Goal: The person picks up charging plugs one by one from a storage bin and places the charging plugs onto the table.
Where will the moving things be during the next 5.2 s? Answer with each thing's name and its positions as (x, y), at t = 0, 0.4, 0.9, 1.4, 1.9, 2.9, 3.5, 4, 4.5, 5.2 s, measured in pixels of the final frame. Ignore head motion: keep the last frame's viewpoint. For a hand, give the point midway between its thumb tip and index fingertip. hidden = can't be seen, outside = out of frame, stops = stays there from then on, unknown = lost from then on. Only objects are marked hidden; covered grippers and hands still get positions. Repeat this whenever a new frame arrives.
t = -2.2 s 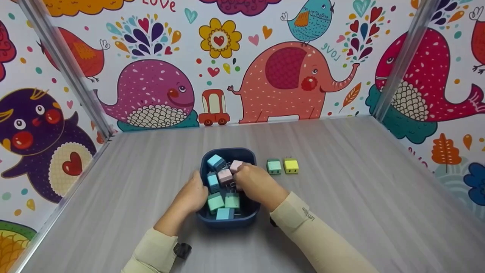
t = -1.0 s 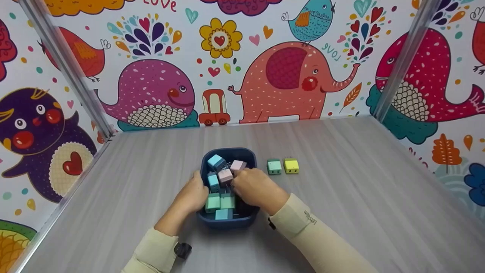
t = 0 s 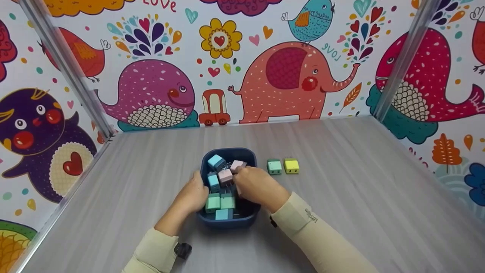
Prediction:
pink charging plug: hidden (237, 183) (244, 171) (256, 163) (265, 159) (298, 156) (306, 159) (307, 162) stops
right hand: (239, 188) (235, 183) (242, 176) (252, 169) (262, 165) (294, 161) (302, 164) (304, 168) stops

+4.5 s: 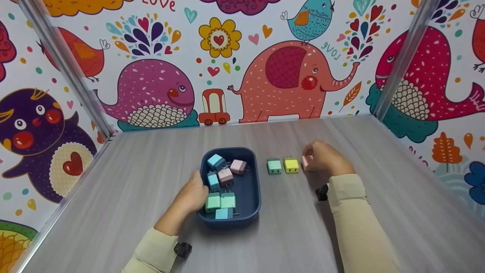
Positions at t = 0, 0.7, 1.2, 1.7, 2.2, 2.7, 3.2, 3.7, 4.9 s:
right hand: (303, 167) (302, 168) (302, 167) (301, 167) (301, 166) (301, 167) (301, 167) (302, 166) (295, 161)

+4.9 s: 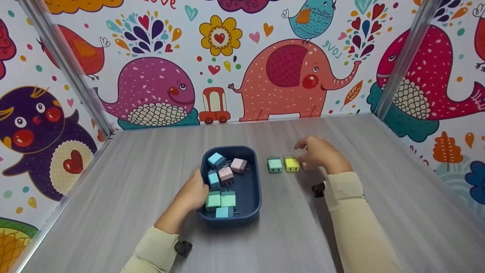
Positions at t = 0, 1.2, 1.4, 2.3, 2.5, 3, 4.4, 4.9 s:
right hand: (295, 159) (261, 165) (255, 168) (234, 190) (231, 194) (230, 198) (232, 197) (234, 197)

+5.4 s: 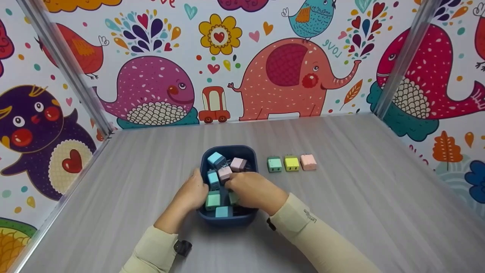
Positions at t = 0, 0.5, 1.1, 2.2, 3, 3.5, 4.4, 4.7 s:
mint green charging plug: (233, 197) (234, 198) (234, 195) (245, 180) (258, 167) (274, 159) (297, 155) (304, 156)
right hand: (231, 198) (231, 198) (231, 196) (241, 184) (254, 173) (270, 164) (293, 160) (300, 163)

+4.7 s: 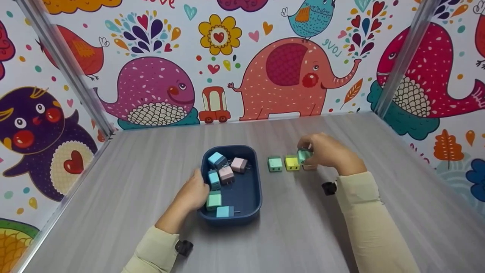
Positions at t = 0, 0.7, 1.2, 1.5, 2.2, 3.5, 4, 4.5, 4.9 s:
mint green charging plug: (305, 155) (321, 156) (324, 155) (324, 158) stops
right hand: (300, 162) (316, 161) (319, 160) stops

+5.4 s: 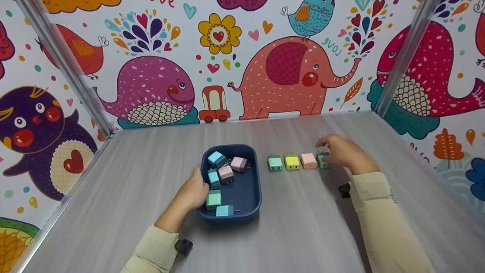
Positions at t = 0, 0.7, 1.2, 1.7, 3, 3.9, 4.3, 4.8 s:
light blue charging plug: (224, 211) (224, 211) (224, 211) (224, 211) (224, 210) (233, 199) stops
right hand: (318, 158) (297, 158) (281, 163) (252, 183) (226, 215) (236, 202) (234, 200) (232, 200)

